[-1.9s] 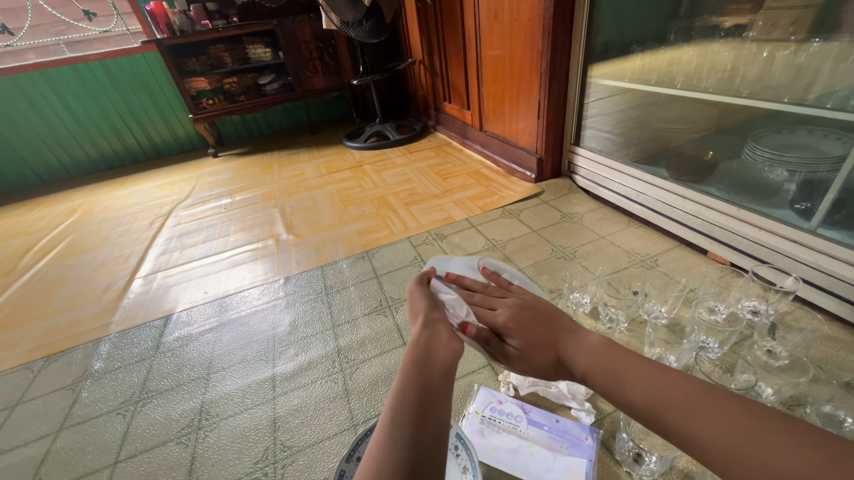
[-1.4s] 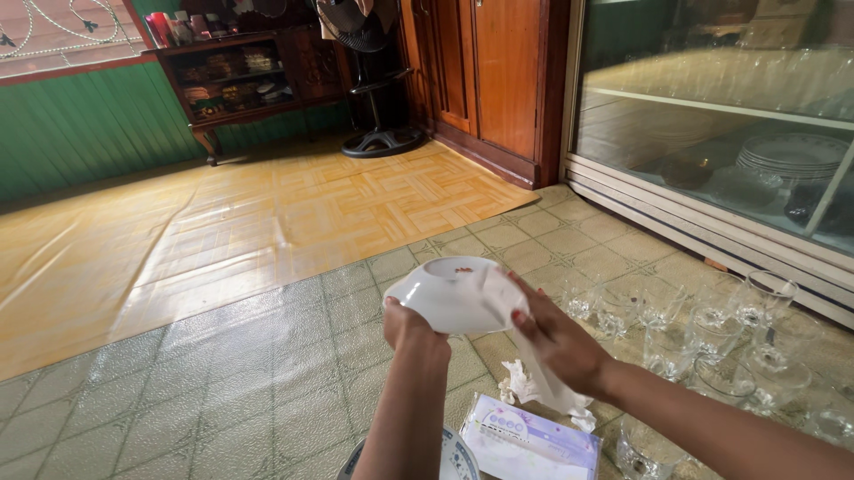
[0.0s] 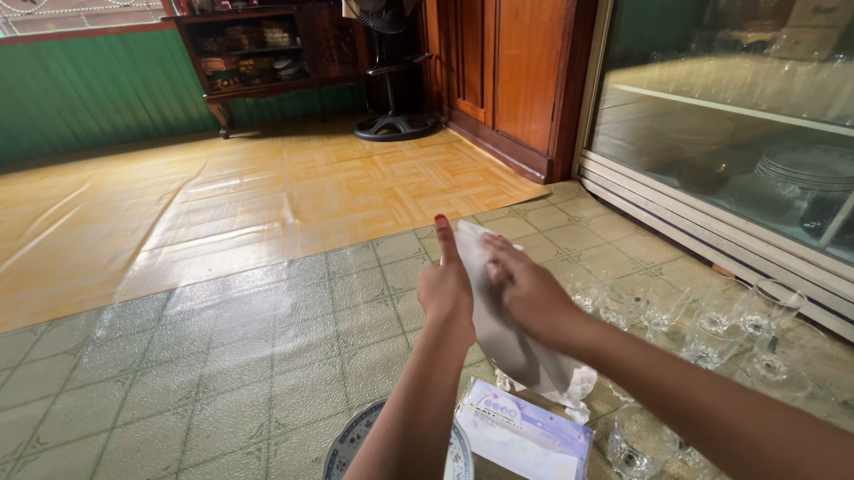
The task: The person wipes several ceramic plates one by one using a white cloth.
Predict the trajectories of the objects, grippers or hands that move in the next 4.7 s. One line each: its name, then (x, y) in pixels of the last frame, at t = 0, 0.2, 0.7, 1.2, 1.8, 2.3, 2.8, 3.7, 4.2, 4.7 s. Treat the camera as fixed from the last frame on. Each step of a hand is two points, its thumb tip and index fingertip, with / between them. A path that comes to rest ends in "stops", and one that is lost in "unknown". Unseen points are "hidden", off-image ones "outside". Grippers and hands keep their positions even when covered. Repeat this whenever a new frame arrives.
small white plate with dark blue patterned rim: (504, 309) (498, 305) (523, 311) (463, 273) (490, 295) (454, 284) (477, 290) (510, 320) (423, 265) (452, 297)
white wiping cloth: (494, 273) (509, 274) (541, 264) (533, 300) (535, 296) (475, 270) (513, 292) (502, 262) (496, 308) (467, 283)
left hand: (441, 219)/(466, 277) (439, 218)/(469, 276) (455, 213)/(469, 285) (381, 227)/(425, 251) (427, 226)/(455, 268) (372, 248)/(415, 257) (395, 245)/(434, 255) (455, 243)/(472, 294) (346, 244)/(395, 254) (381, 261)/(421, 286)
right hand: (492, 262)/(482, 237) (471, 286)/(456, 254) (540, 237)/(528, 244) (530, 266)/(514, 251) (509, 259)/(496, 243) (485, 295)/(462, 264) (517, 278)/(500, 264) (505, 243)/(482, 242) (491, 281)/(477, 272) (471, 270)/(455, 260)

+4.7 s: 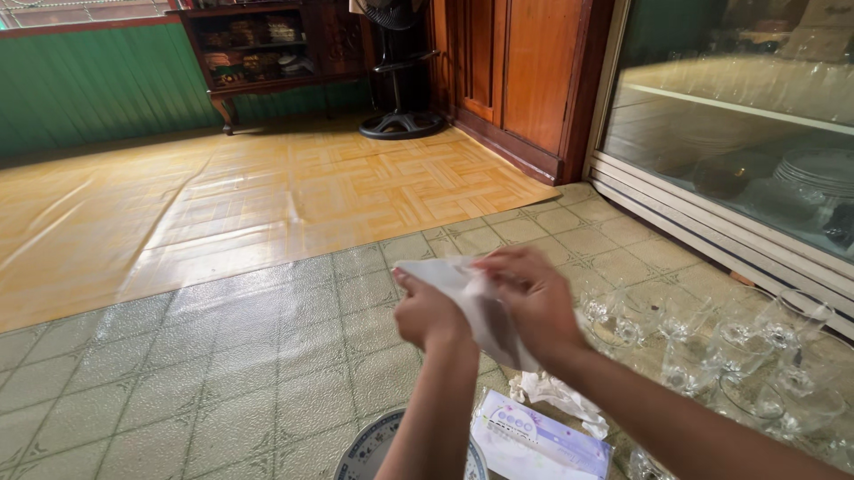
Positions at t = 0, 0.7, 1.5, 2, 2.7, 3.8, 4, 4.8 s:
small white plate with dark blue patterned rim: (470, 307) (518, 312) (530, 309) (496, 307) (497, 294) (485, 287) (463, 288) (505, 286)
white wiping cloth: (490, 293) (528, 236) (572, 223) (486, 297) (472, 291) (530, 277) (481, 308) (530, 249)
left hand: (397, 267)/(437, 294) (452, 234)/(477, 274) (442, 304)/(451, 322) (460, 257)/(495, 281) (444, 263)/(475, 283) (427, 260)/(454, 275) (408, 262)/(428, 268) (437, 258)/(473, 270)
right hand: (494, 280)/(477, 268) (535, 243)/(525, 241) (561, 232)/(559, 230) (506, 310)/(484, 291) (477, 303)/(464, 312) (516, 306)/(513, 305) (492, 320)/(504, 335) (531, 286)/(534, 261)

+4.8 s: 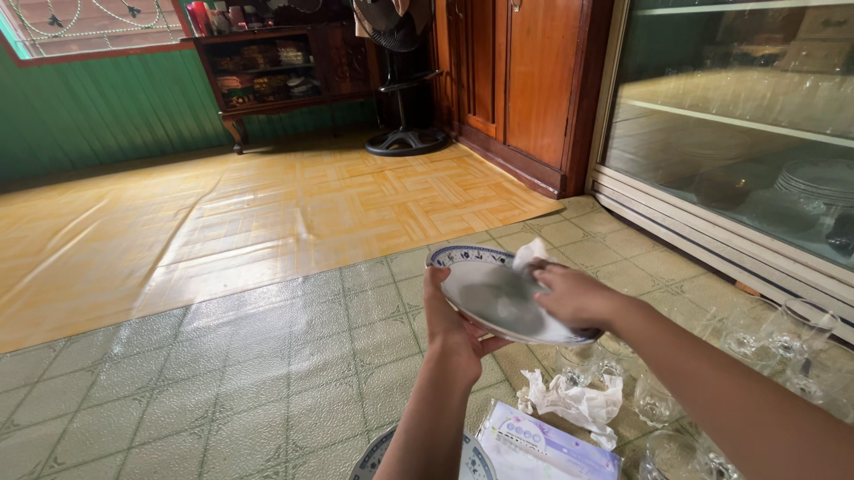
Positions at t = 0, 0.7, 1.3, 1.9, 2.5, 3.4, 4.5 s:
small white plate with dark blue patterned rim: (510, 295) (483, 280) (447, 313) (404, 338) (388, 349) (376, 379) (376, 379)
deep white plate with light blue floral rim: (422, 472) (422, 472) (422, 472) (422, 472) (422, 472) (422, 472) outside
white wiping cloth: (534, 260) (582, 302) (521, 341) (467, 376) (452, 383) (443, 410) (483, 468)
left hand: (443, 269)/(479, 280) (412, 272)/(452, 263) (409, 319)/(415, 327) (376, 373)/(368, 363) (368, 393)/(360, 384) (342, 440)/(351, 428) outside
right hand: (535, 295)/(538, 271) (548, 272)/(542, 281) (504, 310)/(505, 317) (456, 347)/(454, 353) (442, 359)/(441, 363) (440, 405)/(439, 407) (489, 468)/(496, 454)

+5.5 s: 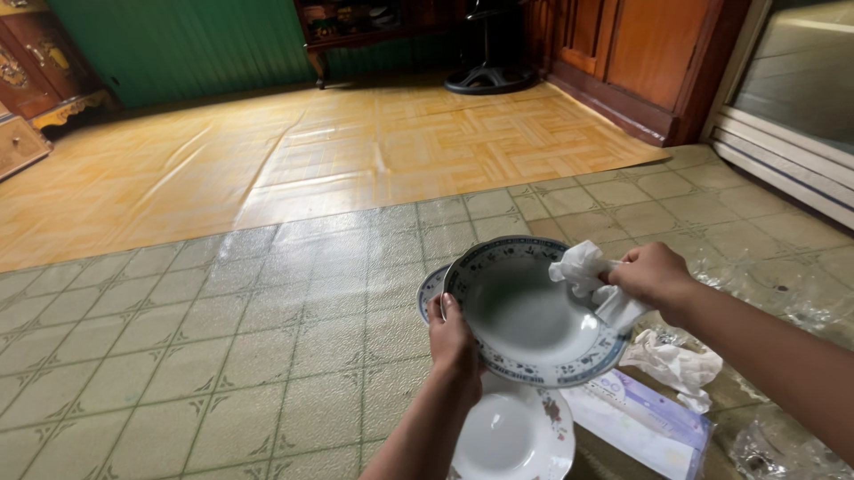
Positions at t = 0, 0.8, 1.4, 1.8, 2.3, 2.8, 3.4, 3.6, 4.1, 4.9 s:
deep white plate with light blue floral rim: (536, 311) (590, 321) (581, 315) (534, 303) (593, 293) (548, 278) (536, 283) (533, 280) (573, 285) (578, 288)
white wiping cloth: (592, 280) (607, 250) (562, 286) (594, 311) (533, 263) (593, 235) (601, 313) (605, 251) (543, 298) (622, 277)
left hand: (449, 299)/(456, 296) (511, 272)/(513, 271) (499, 271)/(500, 271) (453, 277)/(462, 278) (502, 253)/(494, 252) (461, 248)/(466, 246) (459, 247)/(462, 250) (453, 248)/(457, 251) (486, 247)/(493, 249) (497, 246)/(502, 250)
right hand: (605, 280)/(614, 281) (593, 274)/(587, 253) (573, 307)/(552, 267) (600, 335)/(577, 328) (552, 270)/(529, 247) (604, 246)/(593, 231) (609, 306)/(594, 301) (617, 257)/(614, 250) (575, 296)/(552, 291) (610, 240)/(624, 211)

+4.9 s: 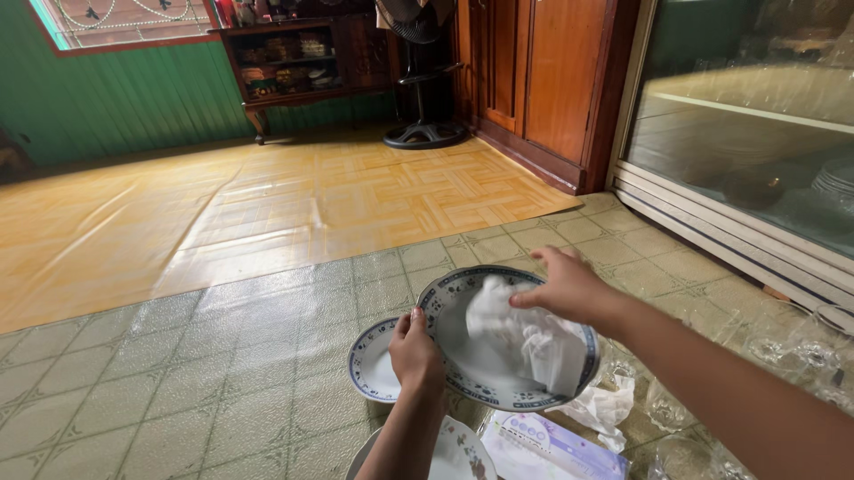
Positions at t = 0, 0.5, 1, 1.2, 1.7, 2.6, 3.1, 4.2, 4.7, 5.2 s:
deep white plate with light blue floral rim: (507, 337) (522, 342) (519, 342) (528, 347) (498, 330) (509, 350) (520, 369) (465, 309) (519, 339) (475, 319)
white wiping cloth: (526, 333) (475, 341) (530, 293) (476, 319) (491, 342) (610, 362) (469, 284) (549, 295) (495, 264) (488, 274)
left hand: (414, 310)/(422, 313) (431, 302)/(435, 304) (430, 298)/(432, 297) (438, 305)/(443, 303) (414, 313)/(424, 326) (426, 299)/(455, 315) (436, 268)/(469, 313) (385, 305)/(430, 308) (427, 287)/(465, 297) (398, 291)/(436, 290)
right hand: (511, 300)/(523, 271) (472, 370)/(469, 339) (507, 328)/(513, 287) (468, 353)/(465, 315) (506, 379)/(501, 366) (554, 293)/(584, 328) (487, 296)/(480, 285) (541, 313)/(526, 298) (488, 282)/(472, 268) (479, 298)/(466, 276)

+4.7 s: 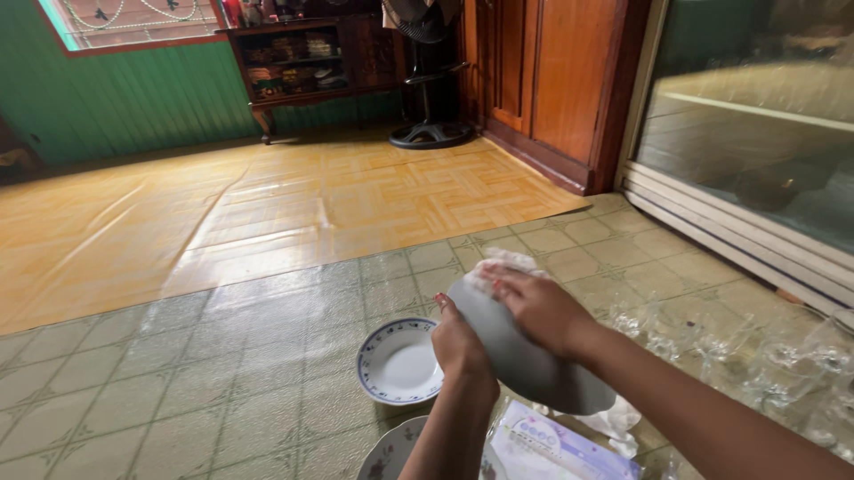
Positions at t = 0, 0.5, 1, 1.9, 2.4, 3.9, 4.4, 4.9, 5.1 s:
deep white plate with light blue floral rim: (528, 347) (484, 326) (468, 326) (485, 327) (425, 336) (415, 359) stops
white wiping cloth: (504, 271) (497, 281) (564, 364) (572, 352) (494, 358) (486, 382) (487, 379) (486, 382) (469, 380)
left hand: (436, 294)/(473, 304) (407, 298)/(445, 297) (387, 306)/(423, 316) (402, 317)/(373, 349) (365, 342)/(376, 359) (365, 361)/(367, 383) (364, 362)/(370, 384) (367, 371)/(364, 391) (371, 380)/(370, 402)
right hand: (498, 289)/(481, 275) (488, 306)/(475, 283) (541, 323)/(549, 337) (519, 297)/(530, 308) (461, 319)/(476, 331) (455, 349)/(473, 362) (462, 345)/(474, 362) (467, 349)/(480, 364) (456, 347)/(472, 371)

